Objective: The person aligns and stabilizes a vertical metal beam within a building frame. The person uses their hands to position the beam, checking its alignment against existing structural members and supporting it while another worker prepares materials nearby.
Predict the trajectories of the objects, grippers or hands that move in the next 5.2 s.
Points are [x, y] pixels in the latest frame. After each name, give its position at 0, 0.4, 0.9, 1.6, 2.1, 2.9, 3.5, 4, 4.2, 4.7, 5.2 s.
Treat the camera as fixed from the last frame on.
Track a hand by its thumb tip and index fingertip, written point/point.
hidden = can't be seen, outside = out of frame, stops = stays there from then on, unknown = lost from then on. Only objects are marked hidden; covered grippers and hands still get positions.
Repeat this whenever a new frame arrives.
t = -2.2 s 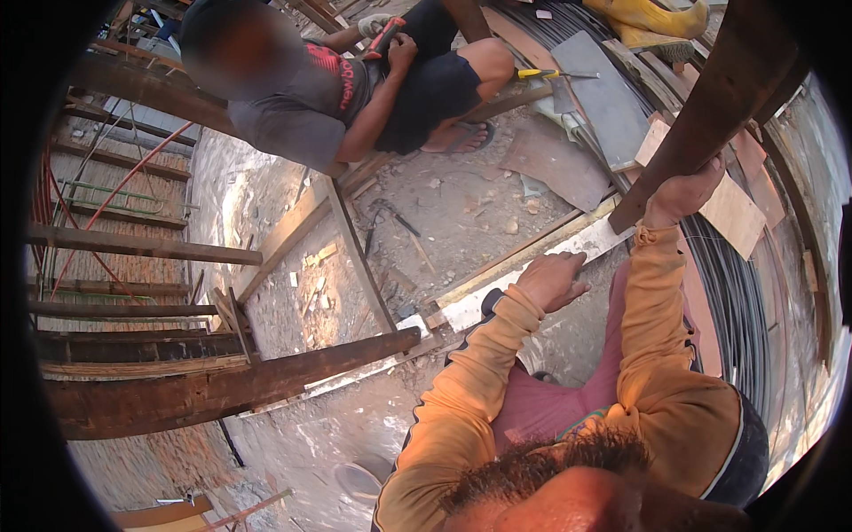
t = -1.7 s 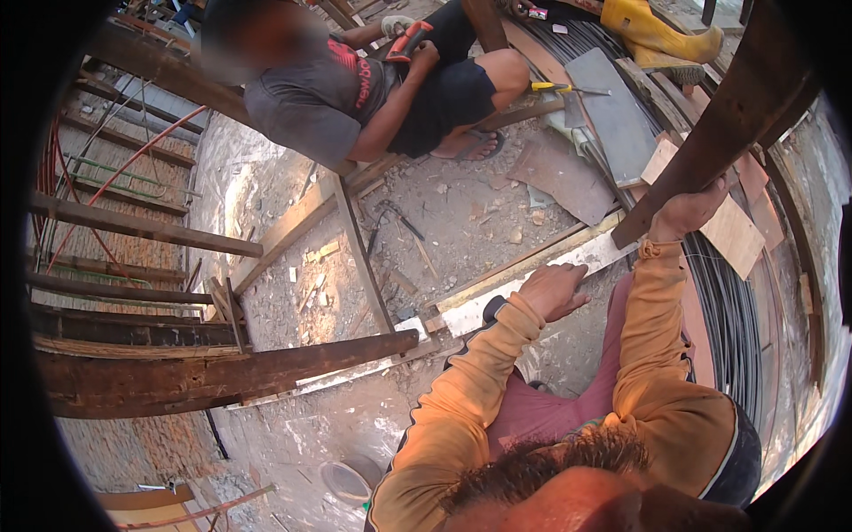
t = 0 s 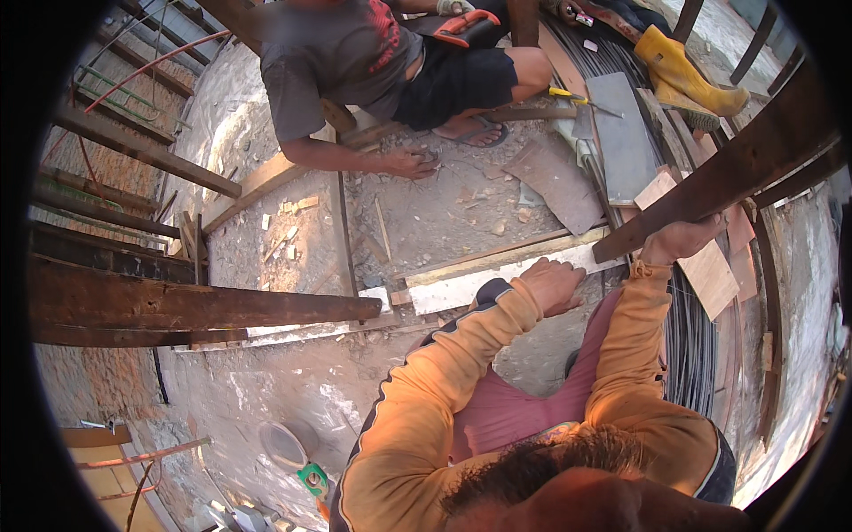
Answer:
right hand: [684, 179]/[701, 183] [681, 173]/[698, 179] [682, 173]/[696, 178] [683, 190]/[699, 194] [688, 191]/[710, 199] [679, 184]/[699, 194] [677, 181]/[705, 191] [685, 184]/[707, 192] [677, 178]/[705, 191] [675, 177]/[703, 189] [667, 174]/[696, 185]

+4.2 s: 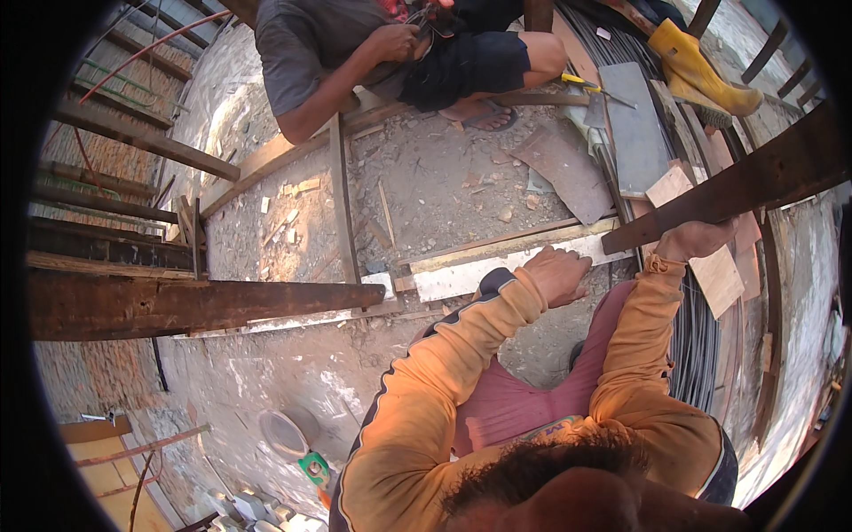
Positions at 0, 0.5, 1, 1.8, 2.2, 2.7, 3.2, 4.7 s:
right hand: [694, 176]/[721, 192] [691, 175]/[719, 190] [685, 172]/[712, 185] [722, 200]/[722, 189] [721, 199]/[722, 188] [712, 191]/[722, 190] [695, 179]/[715, 190] [704, 177]/[721, 190]

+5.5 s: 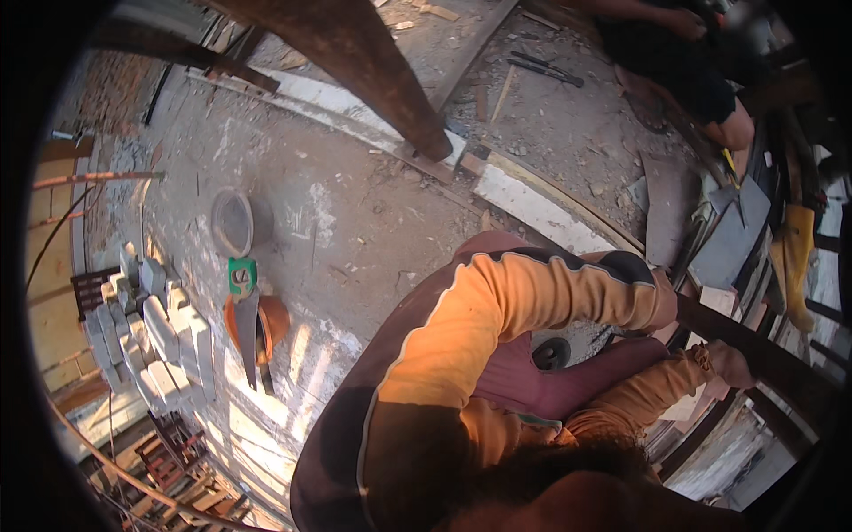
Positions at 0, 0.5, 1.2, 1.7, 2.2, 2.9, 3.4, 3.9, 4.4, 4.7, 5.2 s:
dark brown wooden post: [756, 354] [757, 368] [779, 381] hidden hidden [810, 371] [806, 372] [794, 376] [783, 385] [776, 377] [773, 376]
left hand: [646, 330]/[646, 316] [629, 324]/[638, 304] [616, 308]/[630, 288] [631, 304]/[647, 281] [635, 298]/[649, 274] [621, 285]/[638, 259] [635, 294]/[654, 266] [649, 300]/[667, 273] [635, 304]/[652, 280] stops
right hand: [760, 311]/[760, 320] [758, 345]/[752, 357] [742, 371]/[749, 369] [741, 369]/[751, 364] [739, 371]/[748, 366] [739, 373]/[751, 364] [741, 375]/[751, 367] [741, 373]/[751, 365] [756, 327]/[758, 360] [757, 337]/[757, 364] [755, 340]/[755, 365]

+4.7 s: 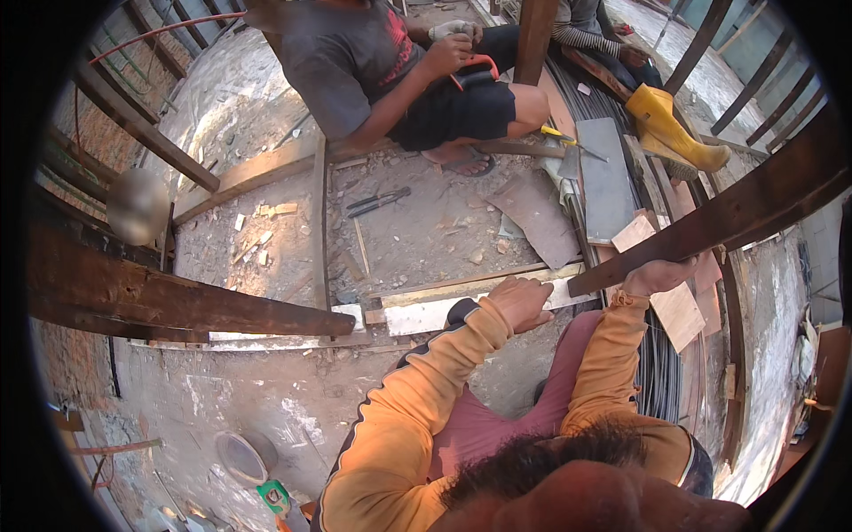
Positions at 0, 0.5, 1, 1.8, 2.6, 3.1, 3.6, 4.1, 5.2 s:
dark brown wooden post: [712, 221] [709, 224] [732, 208] [711, 221] [703, 221] [701, 220] [693, 227] [685, 229] [681, 213]
right hand: [664, 224]/[687, 236] [665, 227]/[686, 239] [675, 236]/[688, 235] [673, 235]/[689, 235] [681, 243]/[690, 237] [678, 248]/[689, 242] [676, 244]/[687, 241] [686, 257]/[691, 242] [685, 257]/[688, 239]

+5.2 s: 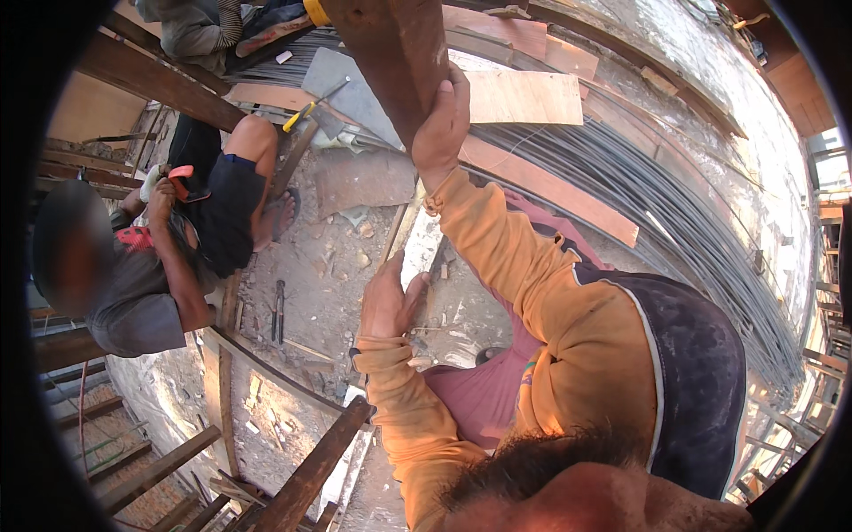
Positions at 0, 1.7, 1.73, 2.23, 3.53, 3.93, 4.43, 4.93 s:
dark brown wooden post: [397, 60] [383, 45] [387, 44] [408, 33] [431, 36] [436, 51] [436, 54] [432, 59]
left hand: [423, 275]/[399, 250] [442, 275]/[418, 251] [443, 275]/[419, 251] [442, 269]/[417, 248] [449, 264]/[429, 251] [443, 267]/[424, 253] [438, 273]/[417, 256] [437, 272]/[416, 256]
right hand: [449, 83]/[439, 62] [448, 78]/[434, 62] [449, 78]/[435, 62] [453, 74]/[438, 60] [394, 91]/[430, 71] [409, 85]/[429, 65] [408, 84]/[430, 67] [402, 81]/[426, 64]

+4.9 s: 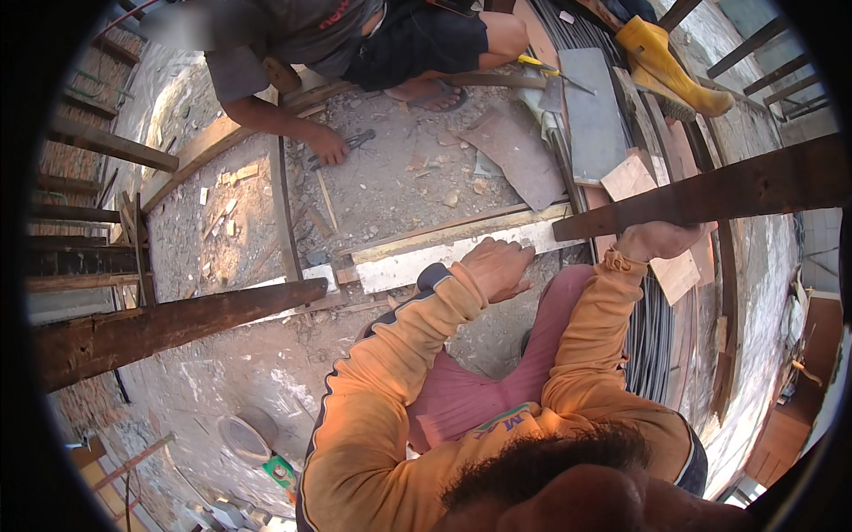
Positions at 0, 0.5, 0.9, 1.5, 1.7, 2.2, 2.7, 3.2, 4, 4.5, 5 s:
left hand: [525, 284]/[523, 256] [529, 284]/[523, 259] [527, 284]/[525, 254] [529, 287]/[523, 261] [529, 288]/[523, 262] [530, 288]/[527, 258] [532, 288]/[528, 257] [537, 287]/[533, 259] [542, 286]/[535, 261] stops
right hand: [678, 180]/[694, 191] [676, 186]/[694, 195] [672, 185]/[690, 194] [686, 207]/[700, 192] [687, 210]/[696, 199] [695, 219]/[696, 199] [690, 212]/[693, 197] [666, 177]/[687, 193] [666, 172]/[681, 184] stops

